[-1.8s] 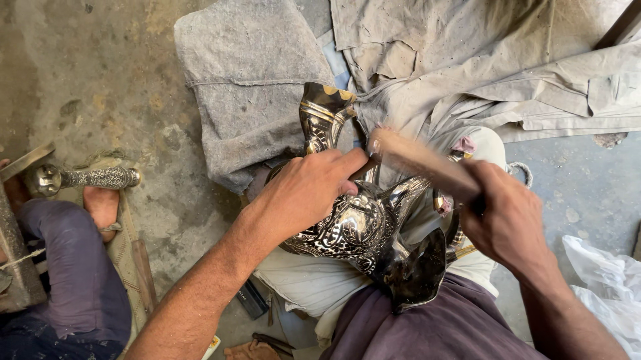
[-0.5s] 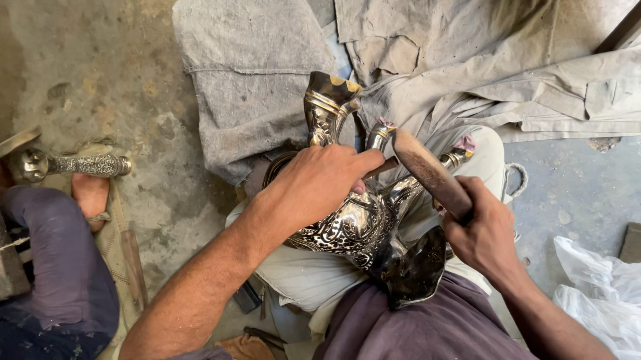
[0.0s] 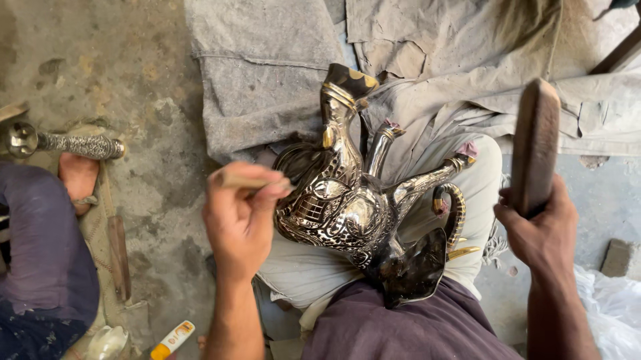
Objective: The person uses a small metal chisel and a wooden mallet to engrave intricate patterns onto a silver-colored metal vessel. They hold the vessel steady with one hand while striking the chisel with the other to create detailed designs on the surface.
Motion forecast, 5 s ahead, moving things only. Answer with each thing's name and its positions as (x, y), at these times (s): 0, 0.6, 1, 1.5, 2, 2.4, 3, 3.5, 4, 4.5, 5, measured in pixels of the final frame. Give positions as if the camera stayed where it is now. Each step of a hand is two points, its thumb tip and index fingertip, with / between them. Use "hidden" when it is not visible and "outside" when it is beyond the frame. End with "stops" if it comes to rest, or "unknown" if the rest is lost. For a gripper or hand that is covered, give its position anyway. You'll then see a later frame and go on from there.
wooden mallet stick: (533, 165) (550, 187) (510, 173) (377, 87) (293, 114) (343, 132) (254, 100) (327, 120) (335, 113) (313, 123) (323, 123)
small metal chisel: (255, 183) (240, 240) (243, 206) (256, 181) (264, 188) (277, 191) (268, 185) (279, 189) (271, 186) (275, 188) (258, 191)
left hand: (276, 186)/(265, 178) (248, 238)/(236, 233) (257, 208)/(238, 194) (271, 197)/(264, 174) (281, 197)/(270, 182) (290, 205)/(282, 189) (283, 193)/(272, 179) (290, 203)/(283, 191) (285, 192)/(277, 181) (290, 199)/(281, 187) (275, 198)/(268, 189)
right hand: (502, 206)/(524, 181) (515, 224)/(538, 209) (482, 214)/(504, 194) (371, 146)/(392, 85) (318, 114)/(308, 101) (368, 132)/(358, 114) (281, 138)/(283, 93) (360, 132)/(357, 117) (340, 105)/(340, 94) (341, 130)/(324, 104) (351, 132)/(339, 99)

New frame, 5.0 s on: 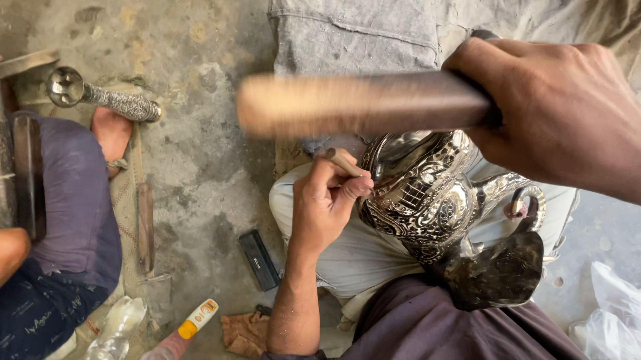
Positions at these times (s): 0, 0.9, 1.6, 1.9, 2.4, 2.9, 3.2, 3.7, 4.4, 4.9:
wooden mallet stick: (441, 100) (455, 113) (512, 118) (453, 105) (457, 113) (455, 106) (466, 115) (494, 94) (478, 102) (469, 104)
small metal chisel: (350, 168) (364, 174) (358, 174) (354, 171) (364, 179) (359, 171) (359, 176) (364, 174) (366, 178) (352, 178)
left hand: (372, 177)/(359, 167) (373, 181)/(365, 169) (377, 182)/(363, 171) (372, 178)/(357, 170) (378, 190)/(365, 175) (377, 185)/(362, 175) (377, 186)/(365, 176) (380, 189)/(365, 175) (378, 189)/(366, 179) (370, 188)/(357, 178)
right hand: (476, 111)/(466, 76) (455, 99)/(450, 88) (521, 127)/(508, 76) (484, 120)/(442, 61) (477, 126)/(449, 74) (473, 107)/(441, 74) (493, 120)/(465, 83) (493, 105)/(476, 49) (498, 107)/(466, 68) (487, 110)/(454, 60)

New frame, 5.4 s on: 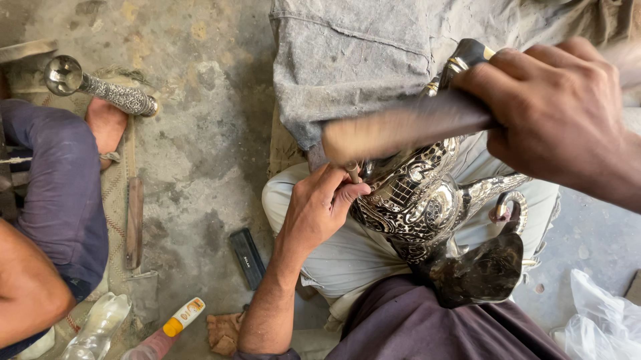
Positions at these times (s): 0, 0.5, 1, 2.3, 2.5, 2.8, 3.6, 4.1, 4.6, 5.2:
wooden mallet stick: (476, 108) (485, 129) (524, 166) (595, 244) (568, 219) (559, 217) (616, 233) (611, 218) (587, 228) (527, 210)
small metal chisel: (356, 177) (357, 173) (375, 187) (400, 208) (398, 208) (403, 209) (405, 208) (408, 204) (401, 208) (398, 207)
left hand: (368, 188)/(361, 172) (368, 184)/(358, 172) (379, 209)/(378, 183) (386, 202)/(403, 201) (387, 205)/(400, 199) (386, 203)/(404, 198) (387, 199)/(405, 198) (395, 201)/(401, 195) (391, 205)/(402, 200) (384, 200)/(391, 196)
right hand: (494, 106)/(476, 83) (494, 137)/(477, 106) (519, 174)/(522, 146) (516, 208)/(544, 206) (513, 195)/(536, 193) (545, 196)/(553, 197) (517, 199)/(542, 197) (527, 206)/(560, 191) (506, 215)/(539, 198) (522, 191)/(529, 183)

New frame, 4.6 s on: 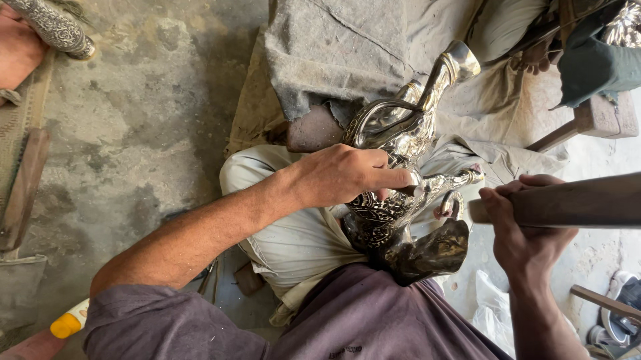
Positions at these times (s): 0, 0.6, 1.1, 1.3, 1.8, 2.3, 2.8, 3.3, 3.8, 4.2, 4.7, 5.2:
wooden mallet stick: (561, 204) (497, 200) (546, 167) (535, 155) (514, 145) (502, 145) (539, 151) (545, 110) (413, 105) (408, 106) (455, 131) (471, 137)
small metal chisel: (407, 189) (403, 188) (370, 171) (376, 175) (369, 178) (365, 182) (357, 155) (356, 166) (343, 161) (341, 163) (345, 169) (349, 158)
left hand: (392, 188)/(413, 179) (386, 182)/(402, 175) (379, 183)/(374, 161) (377, 184)/(377, 164) (373, 184)/(375, 162) (368, 188)/(371, 173) (365, 173)/(363, 149) (365, 181)/(362, 157) (358, 174)/(350, 164) (356, 174)/(349, 167) (353, 179)/(350, 171) (356, 169)/(354, 157)
right hand: (497, 197)/(525, 182) (493, 185)/(502, 178) (535, 171)/(553, 157) (543, 154)/(545, 139) (502, 134)/(507, 121) (480, 137)/(488, 126) (515, 165)/(544, 134) (479, 166)/(485, 157) (431, 130)/(429, 84) (421, 114)/(419, 97) (437, 126)/(427, 113) (468, 170)/(500, 132)

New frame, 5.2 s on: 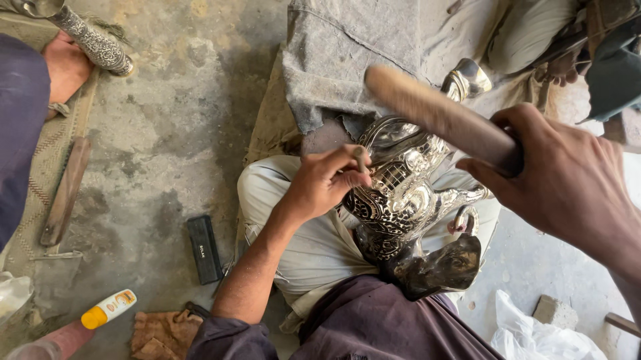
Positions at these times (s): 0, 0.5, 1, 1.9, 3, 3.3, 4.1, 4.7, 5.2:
wooden mallet stick: (486, 142) (485, 149) (466, 145) (479, 138) (504, 116) (480, 110) (498, 206) (485, 204) (536, 178)
small metal chisel: (362, 163) (363, 168) (365, 165) (362, 159) (380, 131) (383, 130) (279, 207) (341, 200) (380, 202)
left hand: (368, 173)/(366, 162) (374, 180)/(369, 170) (375, 178)/(370, 170) (371, 173)/(364, 156) (390, 147)/(381, 132) (396, 143)/(387, 131) (291, 208)/(279, 198) (355, 201)/(339, 189) (393, 204)/(383, 191)
right hand: (483, 175)/(517, 137) (496, 155)/(470, 116) (488, 159)/(476, 113) (489, 161)/(505, 106) (513, 134)/(524, 90) (503, 124)/(489, 90) (476, 216)/(477, 224) (464, 211)/(462, 215) (502, 197)/(521, 188)

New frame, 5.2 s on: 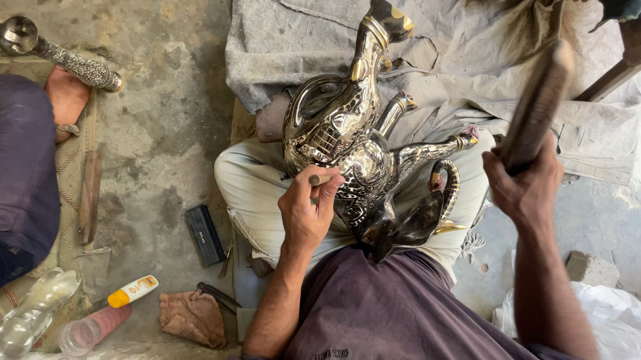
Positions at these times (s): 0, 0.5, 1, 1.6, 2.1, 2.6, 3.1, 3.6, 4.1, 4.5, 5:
wooden mallet stick: (529, 125) (460, 128) (472, 131) (476, 127) (460, 137) (470, 128) (473, 124) (454, 138) (476, 121) (442, 139) (410, 131)
right hand: (490, 154)/(514, 140) (456, 120)/(448, 98) (431, 130)/(424, 116) (439, 123)/(430, 111) (430, 129)/(425, 116) (427, 121)/(421, 109) (432, 113)/(425, 108) (435, 120)/(433, 109) (453, 103)/(453, 103) (439, 109)/(428, 94) (410, 123)/(399, 97)

